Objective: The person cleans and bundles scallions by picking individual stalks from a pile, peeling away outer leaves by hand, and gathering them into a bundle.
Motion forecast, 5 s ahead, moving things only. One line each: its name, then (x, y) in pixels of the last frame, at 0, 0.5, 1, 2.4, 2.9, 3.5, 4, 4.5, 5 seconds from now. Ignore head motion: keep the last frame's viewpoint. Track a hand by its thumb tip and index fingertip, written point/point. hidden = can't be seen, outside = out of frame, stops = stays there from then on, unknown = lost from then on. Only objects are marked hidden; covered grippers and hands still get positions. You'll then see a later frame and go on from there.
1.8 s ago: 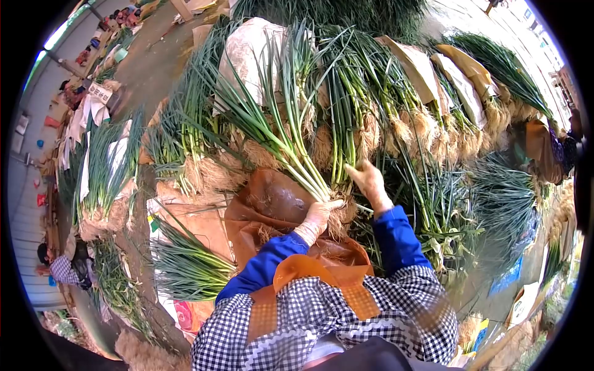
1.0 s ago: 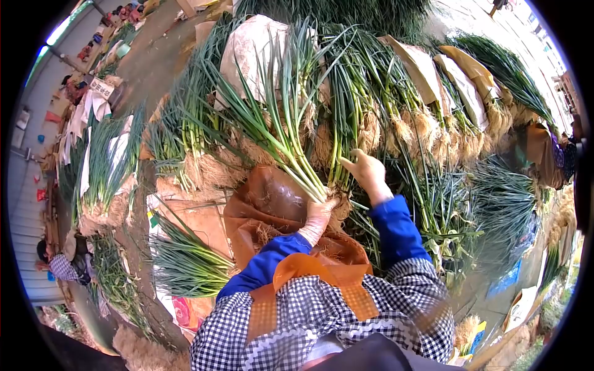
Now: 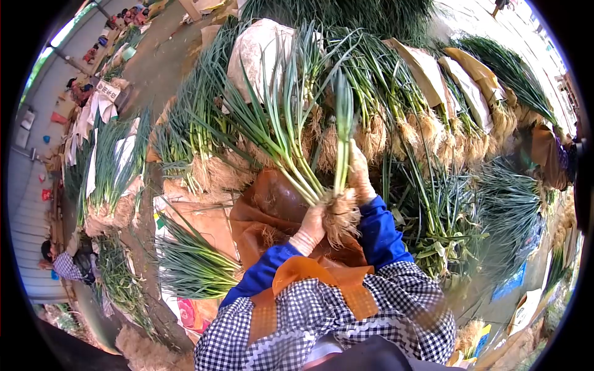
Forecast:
left hand: (327, 199)/(334, 193) (329, 206)/(329, 196) (327, 208)/(325, 197) (320, 197)/(331, 191) (314, 193)/(325, 187) (312, 193)/(325, 188) (307, 192)/(318, 187) (311, 193)/(321, 187) (314, 192)/(320, 184)
right hand: (350, 148)/(342, 149) (355, 219)/(360, 219) (342, 155)/(342, 149) (354, 181)/(355, 178) (360, 202)/(365, 203) (339, 185)/(340, 176) (336, 189)/(333, 187) (328, 185)/(332, 183) (361, 226)/(362, 220)

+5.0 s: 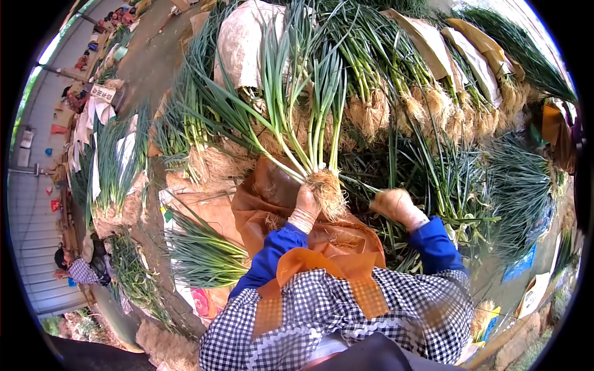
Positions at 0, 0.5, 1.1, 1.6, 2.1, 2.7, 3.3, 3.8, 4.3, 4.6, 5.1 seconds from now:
bundle of scallions: (295, 133) (294, 132) (295, 133) (298, 137) (306, 141) (286, 143) (305, 139) stops
left hand: (317, 175)/(323, 166) (316, 174)/(322, 164) (310, 193)/(321, 175) (324, 173)/(334, 166) (340, 186)/(346, 184) (306, 185)/(322, 184) (335, 184)/(340, 180) (343, 193)/(347, 184) (344, 198)/(345, 184) stops
right hand: (369, 208)/(369, 201) (331, 248)/(329, 242) (388, 234)/(390, 230) (365, 232)/(363, 226) (339, 237)/(342, 231) (362, 157)/(358, 163) (348, 170)/(348, 173) (345, 171)/(353, 153) (322, 109)/(320, 103) (331, 105)/(333, 105) (298, 107)/(299, 110)

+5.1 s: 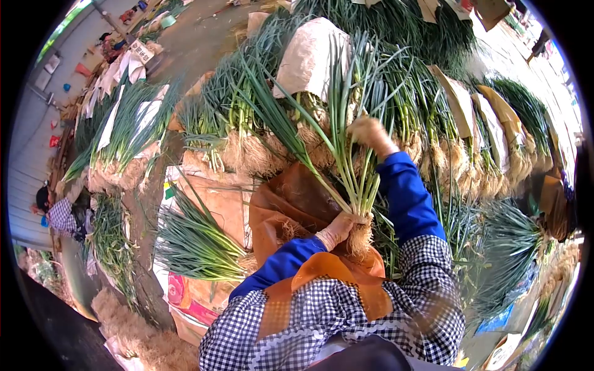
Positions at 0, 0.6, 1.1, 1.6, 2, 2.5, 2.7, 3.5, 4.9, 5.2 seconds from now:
bundle of scallions: (343, 160) (344, 159) (350, 157) (326, 95) (308, 134) (318, 163) (324, 164) (334, 181) (315, 177) (319, 173)
scallion stalk with roots: hidden hidden hidden (410, 128) (407, 141) (376, 160) (381, 161) (387, 164) (374, 167) (380, 167)
left hand: (364, 220)/(368, 209) (363, 217)/(369, 215) (364, 210)/(373, 211) (288, 175)/(317, 134) (353, 183)/(361, 173) (366, 210)/(370, 205) (368, 217)/(370, 212) (366, 214)/(371, 214) (360, 211)/(364, 207) (362, 215)/(364, 212)
right hand: (350, 127)/(349, 130) (384, 109)/(375, 109) (395, 175)/(399, 158) (417, 142)/(422, 143) (404, 154)/(403, 160) (380, 217)/(387, 222) (381, 176)/(387, 180) (384, 214)/(377, 215) (397, 233)/(397, 241) (396, 187)/(399, 192)

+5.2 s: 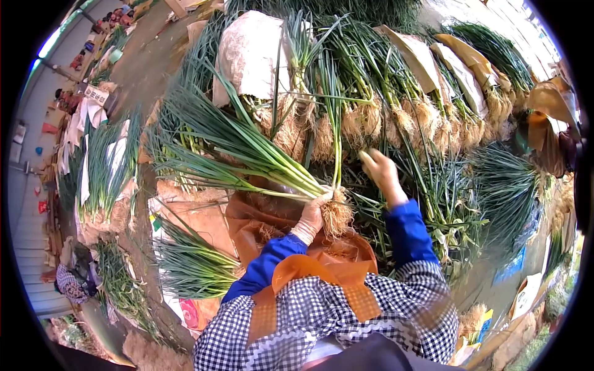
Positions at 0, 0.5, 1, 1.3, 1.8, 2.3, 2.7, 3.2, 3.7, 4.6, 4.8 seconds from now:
bundle of scallions: (273, 163) (271, 166) (266, 168) (266, 165) (263, 164) (251, 163) (270, 168) stops
scallion stalk with roots: (337, 139) (335, 140) (329, 140) (327, 137) (310, 129) hidden hidden hidden hidden hidden hidden
scallion stalk with roots: hidden hidden hidden hidden hidden (356, 123) (339, 134) (335, 139) (333, 135) (336, 139) (340, 142)
left hand: (331, 195)/(333, 191) (328, 191)/(332, 186) (321, 195)/(324, 188) (320, 194)/(326, 184) (317, 196)/(325, 189) (312, 190)/(317, 181) (333, 199)/(333, 191) (327, 197)/(330, 186) (330, 201)/(329, 191) (326, 198)/(326, 189) (323, 196)/(323, 188)
right hand: (361, 156)/(367, 160) (375, 197)/(374, 210) (356, 198)/(358, 203) (353, 180)/(352, 178) (345, 127)/(351, 132) (359, 149)/(356, 146) (339, 158)/(349, 159) (389, 210)/(394, 212) (327, 146)/(340, 145) (335, 181)/(332, 187) (360, 223)/(357, 227)

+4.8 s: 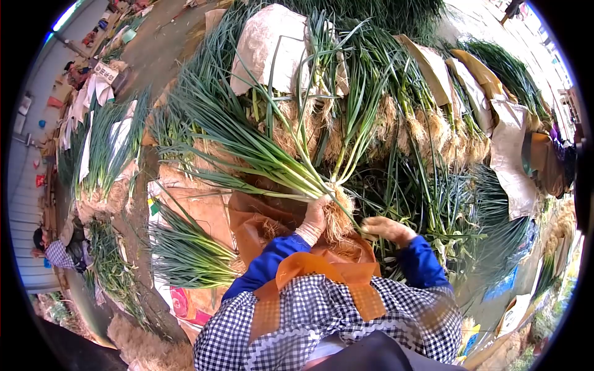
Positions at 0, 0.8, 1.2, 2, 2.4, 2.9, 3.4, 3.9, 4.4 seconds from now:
bundle of scallions: (280, 165) (278, 164) (279, 163) (278, 161) (285, 163) (283, 163) (283, 162) (285, 163) (294, 163)
scallion stalk with roots: (353, 144) (353, 143) (354, 143) (345, 133) (351, 137) (352, 138) (351, 136) (352, 141) (356, 143)
left hand: (330, 195)/(332, 187) (324, 199)/(334, 193) (328, 200)/(333, 189) (332, 195)/(333, 188) (339, 197)/(341, 187) (342, 196)/(340, 185) (342, 197)/(338, 184) (342, 197)/(341, 186) (339, 199)/(344, 188)
right hand: (364, 225)/(360, 229) (359, 212)/(361, 205) (338, 159)/(332, 165) (338, 147)/(344, 152) (359, 146)/(365, 142) (398, 121)/(397, 132) (342, 145)/(344, 150) (376, 158)/(375, 168) (357, 177)/(352, 179)

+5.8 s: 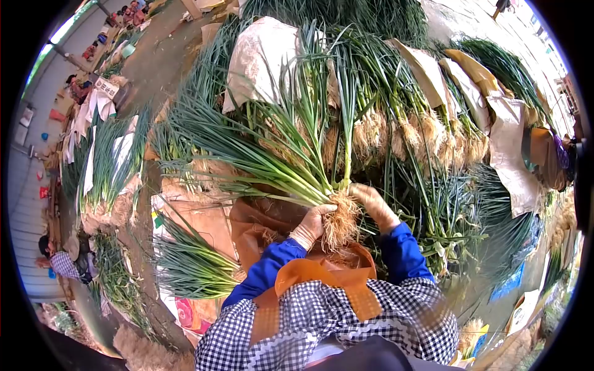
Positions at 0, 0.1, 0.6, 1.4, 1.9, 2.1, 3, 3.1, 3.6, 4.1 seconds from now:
left hand: (333, 206)/(338, 199) (334, 207)/(336, 197) (331, 203)/(335, 196) (321, 207)/(334, 199) (323, 205)/(331, 198) (321, 206)/(327, 197) (318, 202)/(324, 192) (319, 202)/(326, 192) (320, 211)/(329, 205) (322, 209)/(331, 203)
right hand: (351, 189)/(346, 185) (348, 169)/(352, 167) (390, 201)/(386, 201) (380, 175)/(382, 179) (358, 168)/(350, 175) (349, 149)/(342, 150) (356, 208)/(352, 213) (397, 213)/(392, 216) (336, 182)/(331, 179) (339, 174)/(342, 175)

